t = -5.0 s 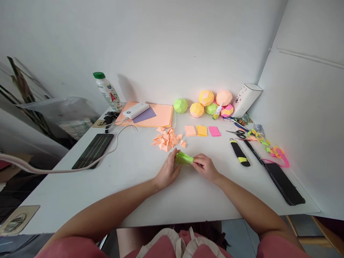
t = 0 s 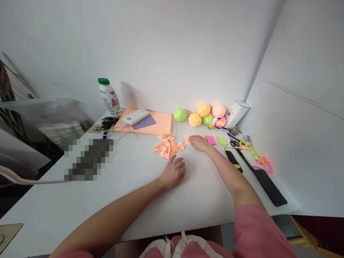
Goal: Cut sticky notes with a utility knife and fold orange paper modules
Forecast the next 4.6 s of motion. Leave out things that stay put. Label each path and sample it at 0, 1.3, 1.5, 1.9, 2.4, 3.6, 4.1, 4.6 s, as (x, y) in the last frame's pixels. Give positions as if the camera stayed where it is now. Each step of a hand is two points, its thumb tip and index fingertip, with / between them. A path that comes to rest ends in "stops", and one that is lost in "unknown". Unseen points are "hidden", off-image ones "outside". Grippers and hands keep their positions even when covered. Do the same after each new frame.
small orange paper square: (188, 140) (191, 166) (186, 167) (187, 167) (189, 168) stops
left hand: (182, 171)/(184, 173) (186, 164)/(189, 167) (185, 165)/(188, 165) (188, 169)/(187, 164) (191, 172)/(189, 170) (188, 166)/(186, 172) stops
right hand: (191, 143)/(187, 142) (189, 168)/(187, 169) (186, 172)/(183, 172) (186, 170)/(187, 171) (187, 170)/(188, 170) stops

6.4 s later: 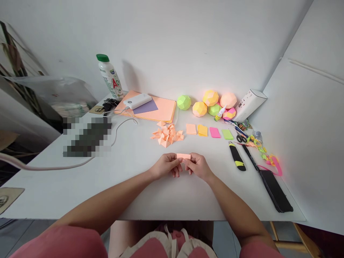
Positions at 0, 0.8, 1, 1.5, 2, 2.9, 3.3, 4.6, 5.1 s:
small orange paper square: (184, 157) (184, 156) (184, 157) (183, 158) (180, 154) (183, 157) (190, 152) (183, 158) (184, 156)
right hand: (184, 160)/(189, 165) (184, 160)/(190, 165) (184, 159)/(190, 165) (183, 164)/(183, 164) (194, 157)/(195, 157) (184, 163)/(183, 163) (192, 157)/(194, 160) (186, 163)/(185, 163) (186, 162)/(189, 164)

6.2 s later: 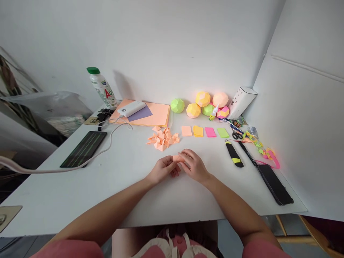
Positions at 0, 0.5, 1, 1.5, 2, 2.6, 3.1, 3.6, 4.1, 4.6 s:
left hand: (180, 160)/(177, 165) (179, 160)/(179, 160) (178, 162)/(176, 150) (178, 159)/(176, 155) (176, 156)/(177, 161) (176, 157)/(177, 158) (179, 160)/(179, 162) (179, 160)/(179, 163) (179, 161)/(180, 163) (181, 161)/(177, 167)
right hand: (183, 161)/(177, 153) (183, 159)/(179, 159) (182, 158)/(186, 165) (186, 155)/(181, 157) (185, 159)/(175, 161) (178, 164)/(175, 166) (181, 161)/(180, 162) (181, 161)/(181, 161) (182, 160)/(181, 160) (181, 161)/(181, 155)

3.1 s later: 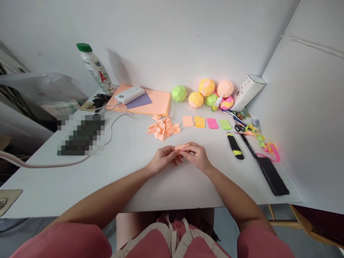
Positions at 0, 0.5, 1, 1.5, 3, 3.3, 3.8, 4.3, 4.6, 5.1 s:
left hand: (180, 151)/(180, 154) (180, 152)/(180, 154) (180, 153)/(180, 155) (182, 152)/(178, 158) (181, 157)/(177, 159) (179, 151)/(175, 154) (180, 158)/(178, 159) (179, 157)/(177, 158) (178, 157)/(175, 157) (177, 153)/(173, 155)
right hand: (182, 152)/(181, 153) (182, 152)/(182, 152) (183, 152)/(182, 151) (182, 152)/(182, 147) (183, 158)/(184, 158) (189, 150)/(189, 151) (182, 158)/(182, 157) (185, 156)/(185, 156) (185, 156)/(185, 156) (187, 152)/(191, 153)

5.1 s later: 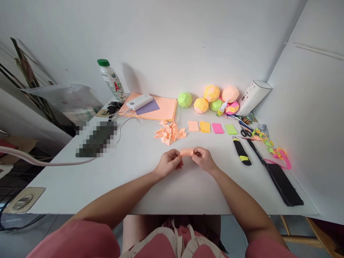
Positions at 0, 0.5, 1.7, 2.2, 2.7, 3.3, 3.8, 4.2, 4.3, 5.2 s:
left hand: (183, 157)/(180, 159) (183, 157)/(180, 158) (181, 149)/(181, 156) (183, 152)/(181, 157) (184, 152)/(183, 153) (185, 152)/(183, 157) (183, 151)/(181, 154) (183, 152)/(184, 156) (184, 153)/(183, 159) (186, 156)/(184, 159)
right hand: (193, 157)/(196, 158) (193, 157)/(196, 158) (189, 158)/(192, 160) (188, 161)/(185, 158) (190, 154)/(191, 158) (184, 159)/(188, 164) (187, 161)/(185, 154) (187, 159)/(185, 156) (188, 157)/(186, 156) (189, 154)/(190, 155)

